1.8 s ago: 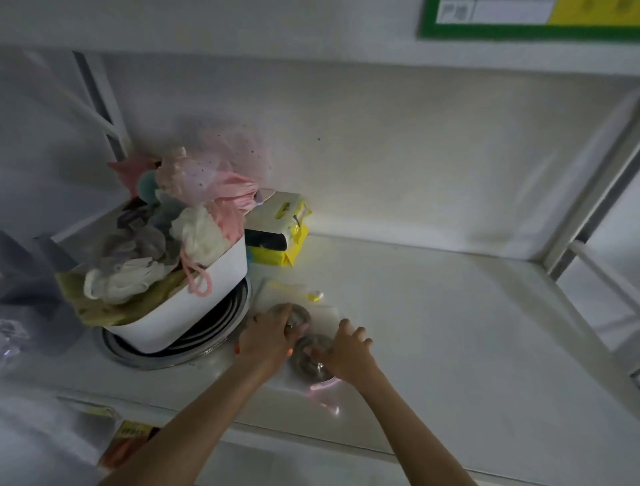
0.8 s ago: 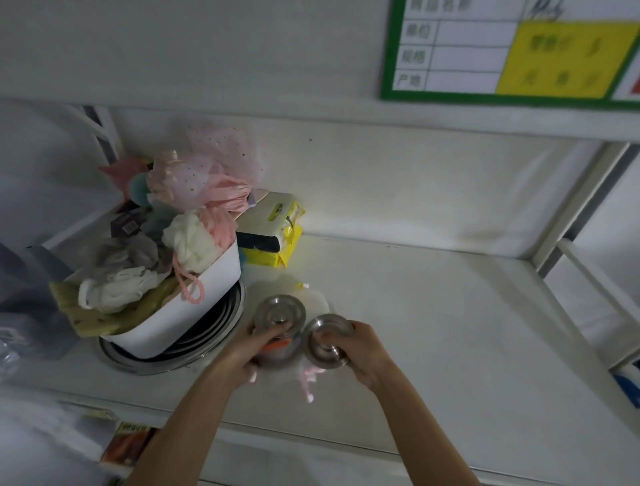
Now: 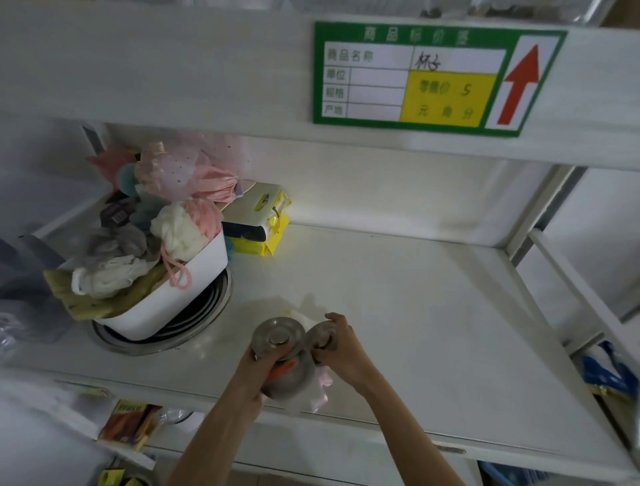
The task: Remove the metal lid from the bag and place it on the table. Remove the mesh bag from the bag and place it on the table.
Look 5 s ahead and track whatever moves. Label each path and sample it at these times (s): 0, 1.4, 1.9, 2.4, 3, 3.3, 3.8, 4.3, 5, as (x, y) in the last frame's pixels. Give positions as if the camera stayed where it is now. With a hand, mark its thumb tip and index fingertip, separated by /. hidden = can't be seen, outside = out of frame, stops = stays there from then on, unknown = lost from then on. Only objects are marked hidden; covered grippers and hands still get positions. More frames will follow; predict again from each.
small round metal lid: (321, 339) (336, 286) (342, 285) stops
small round metal lid: (278, 339) (284, 330) (315, 338) (307, 350) (322, 336) (339, 332) (338, 318) stops
larger round metal lid: (287, 377) (292, 368) (304, 385) (316, 402) (313, 400) (301, 404) (291, 383) (282, 367) (289, 378)
mesh bag with pink ribbon: (316, 383) (336, 374) (337, 388) (347, 422) (338, 430) (327, 431) (320, 414) (304, 380) (295, 396)
small mesh bag with yellow ribbon: (303, 323) (314, 326) (329, 318) (325, 327) (304, 365) (311, 353) (302, 329) (276, 312) (278, 324)
mesh bag with orange ribbon: (282, 370) (286, 365) (313, 372) (315, 389) (315, 391) (303, 393) (292, 370) (275, 347) (275, 357)
left hand: (299, 345)/(290, 331) (302, 344)/(296, 331) (327, 349)/(309, 345) (316, 375)/(313, 365) (325, 377)/(308, 371) (314, 388)/(300, 376) (300, 359)/(288, 357) (279, 331)/(268, 330) (270, 338)/(268, 351)
right hand: (314, 358)/(324, 318) (342, 288)/(346, 273) (341, 333)/(345, 322) (318, 347)/(320, 331) (330, 342)/(334, 330) (351, 336)/(344, 326) (347, 317)/(348, 308) (308, 350)/(305, 345) (294, 378)/(289, 359)

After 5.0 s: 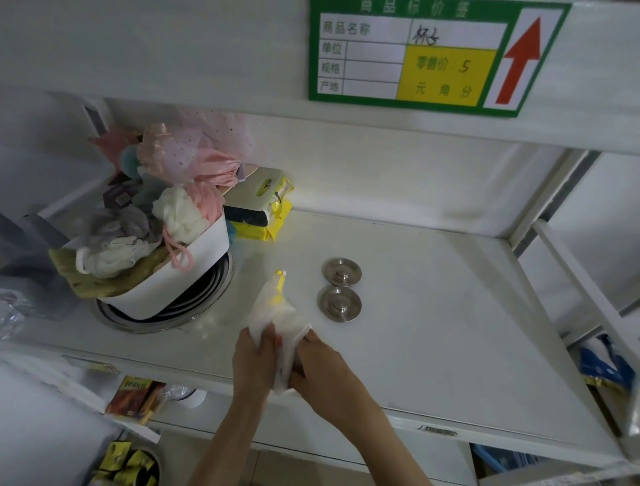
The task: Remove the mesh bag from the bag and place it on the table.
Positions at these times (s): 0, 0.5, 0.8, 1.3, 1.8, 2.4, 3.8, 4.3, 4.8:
larger round metal lid: (287, 359) (292, 367) (329, 361) (334, 338) (347, 340) stops
mesh bag with pink ribbon: (293, 376) (287, 386) (298, 375) (296, 391) (347, 406) (392, 298) (399, 289) stops
small mesh bag with yellow ribbon: (277, 308) (272, 311) (257, 298) (273, 296) (300, 308) (323, 308) (372, 308) (402, 325) (451, 286)
large mesh bag with yellow ribbon: hidden hidden (276, 341) (285, 348) (311, 363) (323, 362) (363, 370) (384, 341) (382, 332)
mesh bag with orange ribbon: (274, 339) (268, 339) (254, 327) (262, 330) (289, 348) (310, 343) (359, 341) (364, 333) (366, 336)
left hand: (269, 320)/(267, 333) (261, 320)/(264, 333) (252, 309)/(258, 320) (263, 308)/(272, 311) (291, 323)/(303, 326) (315, 321)/(318, 327) (365, 317)/(372, 317) (362, 319)/(366, 332) (362, 331)/(367, 334)
right hand: (292, 359)/(287, 341) (307, 361)/(306, 353) (345, 361)/(341, 348) (340, 340)/(340, 318) (353, 371)/(348, 333) (408, 279)/(393, 266) (363, 353)/(381, 326) (446, 332)/(438, 331) (466, 299)/(465, 288)

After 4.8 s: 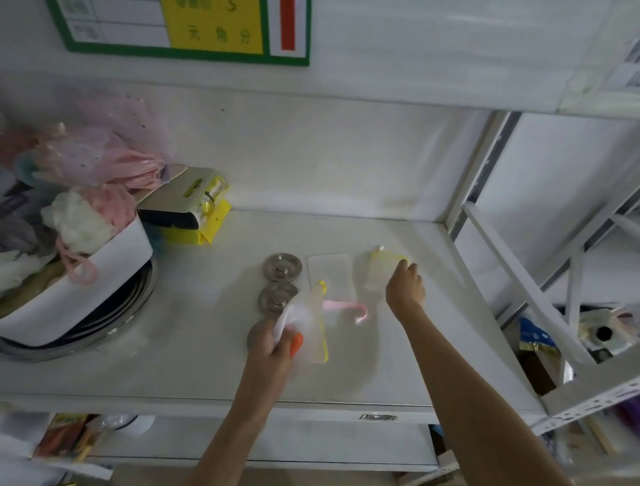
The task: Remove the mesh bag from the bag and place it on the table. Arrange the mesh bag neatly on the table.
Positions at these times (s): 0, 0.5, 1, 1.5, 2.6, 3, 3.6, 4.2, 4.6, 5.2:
large mesh bag with yellow ribbon: (311, 326) (314, 335) (319, 350) (311, 356) (346, 358) (335, 341) (342, 357) stops
mesh bag with orange ribbon: (293, 332) (297, 338) (302, 353) (263, 335) (297, 341) (345, 365) (419, 334) (409, 368) (407, 363) (399, 364)
left hand: (289, 326)/(295, 329) (294, 329)/(303, 320) (304, 338)/(312, 332) (254, 332)/(261, 337) (283, 338)/(291, 331) (346, 360)/(348, 359) (343, 338)/(342, 330) (359, 404)/(342, 362) (350, 362)/(347, 327) (334, 297)/(336, 288)
right hand: (401, 283)/(401, 272) (388, 287)/(392, 283) (314, 397)/(320, 342) (361, 390)/(341, 362) (374, 328)/(348, 307) (364, 382)/(349, 343) (427, 330)/(433, 316) (388, 362)/(393, 336) (391, 359)/(388, 339) (381, 301)/(378, 292)

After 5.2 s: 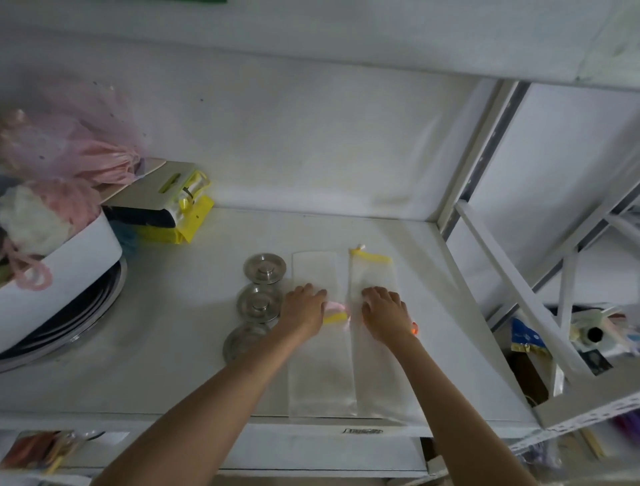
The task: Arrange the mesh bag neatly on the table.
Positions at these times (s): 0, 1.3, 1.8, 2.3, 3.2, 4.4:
mesh bag with orange ribbon: (387, 373) (387, 373) (387, 373) (389, 367) (385, 362) (383, 359)
left hand: (319, 301)/(321, 291) (315, 284)/(329, 272) (325, 290)/(327, 272) (331, 335)/(332, 315) (332, 359)/(333, 329) (250, 338)/(248, 324)
right hand: (368, 305)/(365, 295) (371, 308)/(367, 291) (358, 306)/(354, 293) (381, 340)/(377, 319) (366, 374)/(367, 348) (316, 326)/(321, 320)

